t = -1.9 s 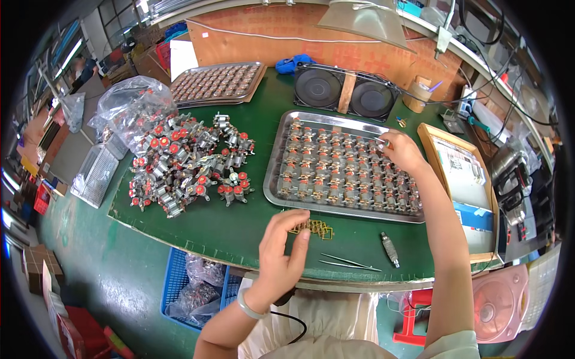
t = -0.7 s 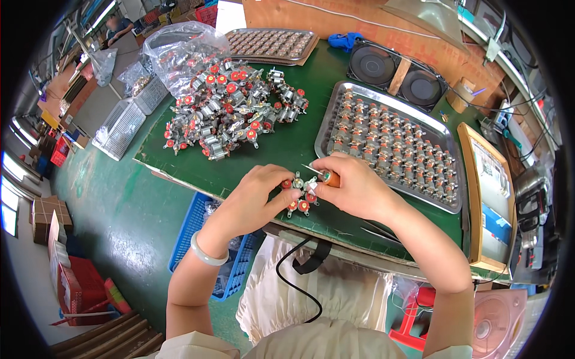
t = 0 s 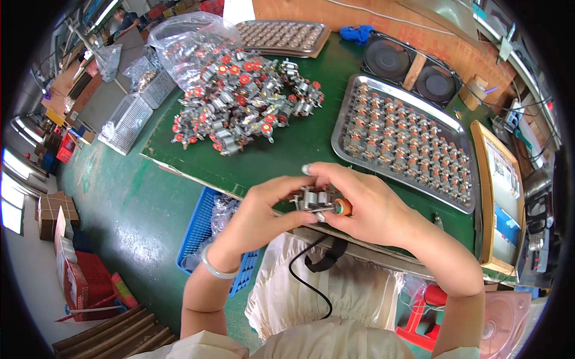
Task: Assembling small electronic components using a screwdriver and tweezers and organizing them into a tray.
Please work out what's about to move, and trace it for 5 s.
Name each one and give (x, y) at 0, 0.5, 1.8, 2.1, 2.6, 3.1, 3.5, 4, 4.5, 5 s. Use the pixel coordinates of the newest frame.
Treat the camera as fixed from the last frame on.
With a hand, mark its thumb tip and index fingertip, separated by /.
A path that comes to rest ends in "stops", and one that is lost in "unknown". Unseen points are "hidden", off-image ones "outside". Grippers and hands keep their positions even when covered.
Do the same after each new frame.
orange-handled screwdriver: (340, 207) (347, 205) (389, 217) (377, 236) (428, 196) (402, 215) (399, 219) (426, 204) (422, 210) (420, 215)
bunch of metal components with red caps: (313, 200) (306, 189) (293, 187) stops
small cylindrical metal component: hidden hidden (355, 212) (359, 213) (330, 199) (347, 207) (354, 205) (376, 213) (383, 217) (384, 217)
small brass coil frame: hidden hidden hidden hidden (384, 198) (384, 198) (384, 198) (398, 204) (389, 214) (383, 218)
left hand: (311, 220)/(310, 178) (294, 188)/(287, 165) (346, 220)/(350, 195) (350, 217)/(355, 199) (331, 209)/(325, 190) (338, 207)/(340, 197) (348, 204)/(347, 196) (367, 214)/(369, 202) (377, 215)/(376, 205) (378, 214)/(376, 204)
right hand: (325, 217)/(310, 170) (334, 208)/(334, 164) (366, 219)/(367, 203) (370, 224)/(374, 213) (405, 200)/(408, 184) (395, 217)/(399, 184) (397, 217)/(399, 206) (408, 216)/(407, 209) (402, 219)/(407, 206) (396, 222)/(403, 204)

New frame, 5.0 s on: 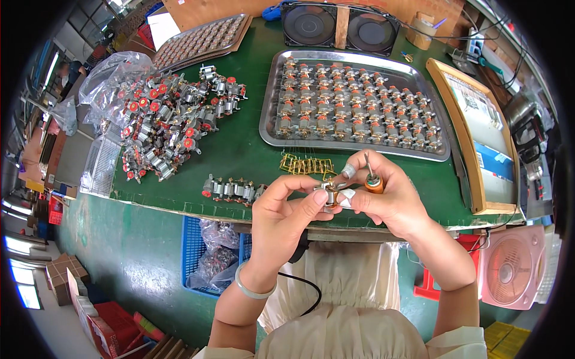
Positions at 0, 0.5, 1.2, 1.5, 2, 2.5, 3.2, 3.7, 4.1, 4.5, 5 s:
orange-handled screwdriver: (373, 181) (361, 218) (348, 205) (343, 219) (354, 213) (383, 200) (353, 162) (347, 168) (345, 156) (348, 159) (342, 155)
small cylindrical metal component: (329, 196) (306, 184) (301, 172) (299, 177) (300, 180) (302, 187) (322, 201) (325, 204) (325, 200) stops
small brass coil frame: (332, 195) (309, 185) (301, 173) (299, 178) (300, 181) (303, 188) hidden hidden hidden hidden hidden
left hand: (319, 194)/(317, 183) (299, 190)/(296, 166) (290, 182)/(287, 157) (290, 189)/(283, 160) (289, 193)/(280, 162) (289, 195)/(283, 165) (321, 211)/(322, 190) (320, 212)/(324, 191) (321, 210)/(322, 189) (324, 208)/(324, 188) (324, 205)/(324, 186)
right hand: (345, 197)/(351, 174) (360, 225)/(361, 200) (353, 216)/(353, 199) (364, 203)/(339, 203) (359, 214)/(353, 205) (385, 198)/(385, 183) (353, 168)/(358, 117) (363, 171)/(341, 141) (344, 156)/(340, 115) (351, 140)/(340, 110) (352, 142)/(338, 106)

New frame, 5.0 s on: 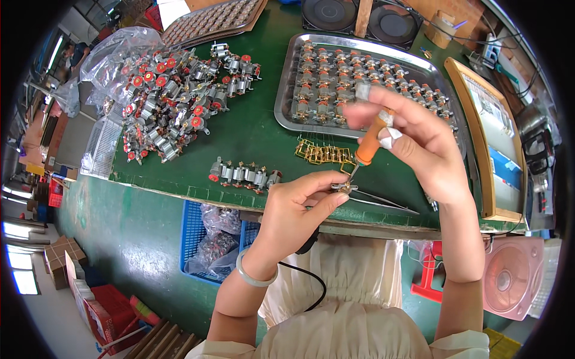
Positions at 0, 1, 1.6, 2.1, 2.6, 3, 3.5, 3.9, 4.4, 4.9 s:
orange-handled screwdriver: (369, 145) (409, 162) (409, 185) (418, 189) (405, 167) (378, 163) (371, 156) (369, 159) (407, 165) (408, 182)
small cylindrical metal component: (345, 188) (340, 179) (354, 192) (351, 191) (342, 196) (339, 195) (339, 193) (338, 193) (339, 183) (352, 198)
left hand: (342, 197)/(343, 177) (333, 189)/(337, 164) (335, 180)/(352, 167) (335, 186)/(346, 163) (337, 204)/(340, 183) (335, 204)/(338, 183) (334, 204)/(336, 182) (334, 203)/(335, 183) (333, 194)/(336, 167) (334, 185)/(352, 172)
right hand: (381, 133)/(368, 94) (398, 147)/(404, 146) (375, 176)/(365, 169) (409, 178)/(397, 161) (399, 178)/(416, 116) (377, 177)/(383, 119) (372, 168)/(373, 114) (370, 166)/(378, 127) (395, 170)/(400, 156) (379, 181)/(370, 172)

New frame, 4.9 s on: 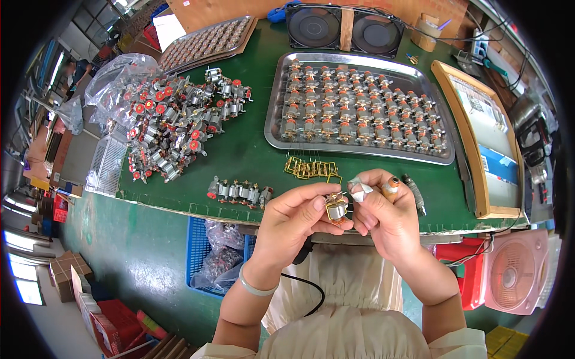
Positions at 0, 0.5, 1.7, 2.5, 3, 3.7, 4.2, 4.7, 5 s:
orange-handled screwdriver: (389, 189) (384, 203) (388, 216) (386, 207) (380, 215) (384, 230) (409, 202) (364, 201) (347, 173)
metal tweezers: (356, 207) (356, 207) (356, 207) (356, 207) (356, 207) (359, 200) (379, 218) (383, 212) (384, 209)
small cylindrical metal component: (336, 208) (336, 206) (346, 198) (342, 189) (330, 185) (335, 183) (334, 181) (331, 178) (311, 164)
small brass coil frame: (336, 210) (336, 208) (344, 198) (340, 189) (328, 187) (333, 183) (330, 181) (329, 178) (309, 164)
left hand: (318, 197)/(336, 184) (318, 198)/(332, 189) (332, 200)/(329, 190) (327, 194)/(325, 185) (313, 188)/(318, 174) (325, 190)/(324, 181) (334, 200)/(322, 177) (332, 198)/(320, 172) (318, 184)/(288, 155)
right hand: (360, 191)/(353, 183) (360, 211)/(351, 197) (357, 211)/(354, 198) (352, 207)/(358, 193) (357, 214)/(365, 196) (371, 214)/(368, 197) (384, 220)/(375, 217) (356, 196)/(359, 178) (347, 174)/(339, 160)

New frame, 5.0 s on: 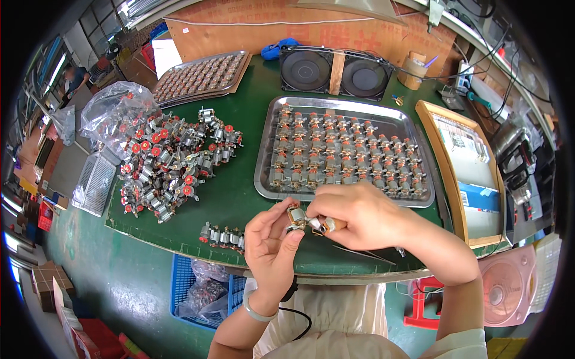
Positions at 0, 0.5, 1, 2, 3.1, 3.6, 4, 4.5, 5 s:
orange-handled screwdriver: (331, 224) (405, 123) (399, 128) (367, 123) (353, 124) (338, 120) (341, 122) (325, 118) (324, 120)
small cylindrical metal component: (297, 216) (392, 123) (392, 133) hidden hidden hidden hidden hidden hidden
left hand: (304, 235)/(276, 208) (303, 239)/(280, 216) (311, 240)/(304, 233) (231, 236)/(233, 230) unknown
right hand: (331, 225)/(323, 213) (405, 127)/(398, 121) (400, 131)/(393, 125) (373, 124)/(368, 123) (359, 123)/(353, 122) (344, 120)/(341, 119) (346, 122)/(342, 120) (329, 118)/(326, 116) (330, 120)/(326, 119)

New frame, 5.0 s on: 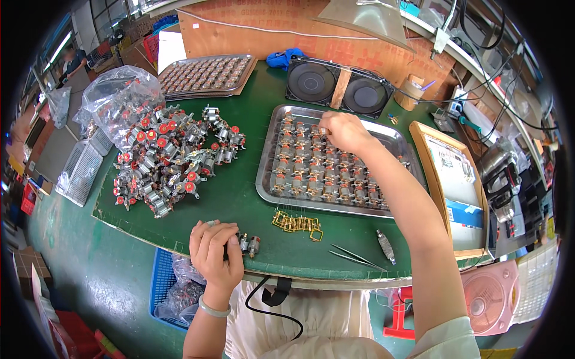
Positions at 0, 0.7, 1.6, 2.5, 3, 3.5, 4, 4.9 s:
orange-handled screwdriver: (323, 131) (271, 254) (327, 252) (343, 239) (299, 214) (335, 176) (363, 169) (352, 242)
bunch of metal components with red caps: (234, 241) (238, 239) (213, 219) stops
small cylindrical metal component: (254, 246) (255, 245) (286, 250) (261, 230) (264, 231) (261, 230) (263, 232) (275, 238)
small brass coil frame: hidden hidden hidden hidden hidden (318, 230) (347, 225) (342, 235)
right hand: (329, 131)/(326, 130) (260, 265)/(271, 239) (301, 257)/(296, 243) (330, 243)/(331, 215) (302, 218)/(306, 208) (318, 194)/(317, 192) (346, 184)/(347, 184) (350, 238)/(341, 215)

